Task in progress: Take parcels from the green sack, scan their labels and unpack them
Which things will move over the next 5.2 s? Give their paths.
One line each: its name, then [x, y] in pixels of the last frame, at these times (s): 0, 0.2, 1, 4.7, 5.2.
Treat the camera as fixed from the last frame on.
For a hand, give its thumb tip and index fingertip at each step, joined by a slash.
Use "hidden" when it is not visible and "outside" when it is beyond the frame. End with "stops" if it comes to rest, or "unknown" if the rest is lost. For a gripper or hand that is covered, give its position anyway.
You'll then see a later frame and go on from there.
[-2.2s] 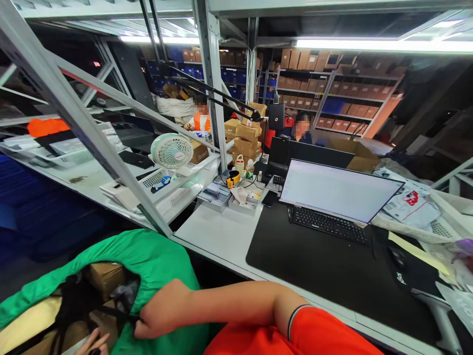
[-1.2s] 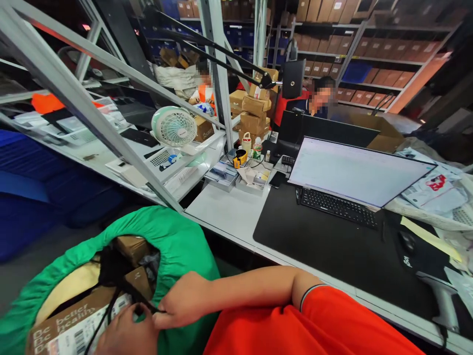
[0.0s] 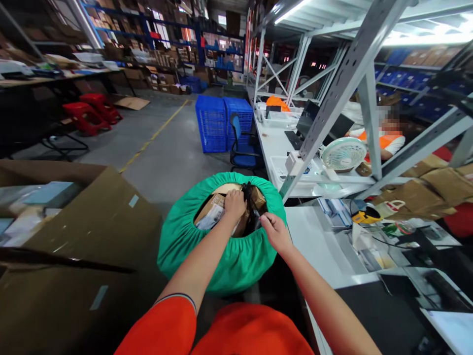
green drawstring sack: [222, 232] [222, 233] [228, 234] [289, 213] [254, 213]
left hand: [245, 200]/[243, 196] [245, 199]/[243, 199] [246, 205]/[245, 207] unknown
right hand: [261, 215]/[268, 228] [260, 230]/[268, 242] [280, 289]/[289, 302] [301, 310]/[306, 309] [307, 315]/[311, 311]

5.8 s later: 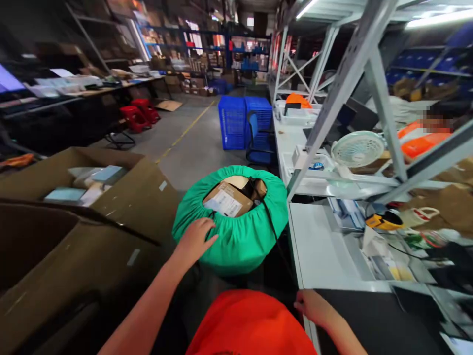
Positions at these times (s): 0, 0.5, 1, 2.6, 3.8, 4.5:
left hand: [215, 234]/[214, 230] [237, 226]/[230, 222] [239, 231]/[228, 232] [211, 291]/[201, 304] [200, 292]/[195, 290] [223, 276]/[219, 268]
right hand: [299, 302]/[298, 307] [298, 172]/[298, 160] unknown

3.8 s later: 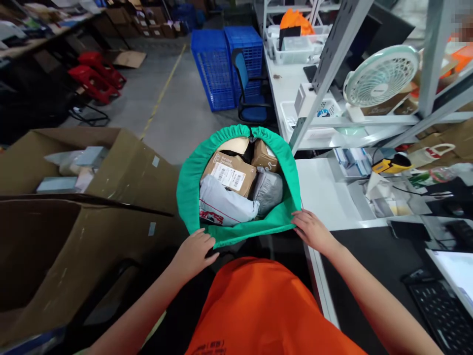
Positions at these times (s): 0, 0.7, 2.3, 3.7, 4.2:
green drawstring sack: [238, 187] [235, 183] [300, 178] stops
white poly mailer with red print: [225, 204] [225, 204] [224, 157] [334, 234] [335, 226]
small grey plastic parcel: [268, 189] [268, 189] [360, 273] [349, 281] [343, 282]
left hand: [217, 250]/[212, 249] [235, 234]/[230, 229] [219, 171]/[202, 159] [356, 231]/[338, 215] [345, 244]/[353, 236]
right hand: [295, 227]/[290, 225] [286, 211]/[277, 210] [352, 275]/[379, 284] [367, 322]/[364, 311] [372, 324]/[376, 319]

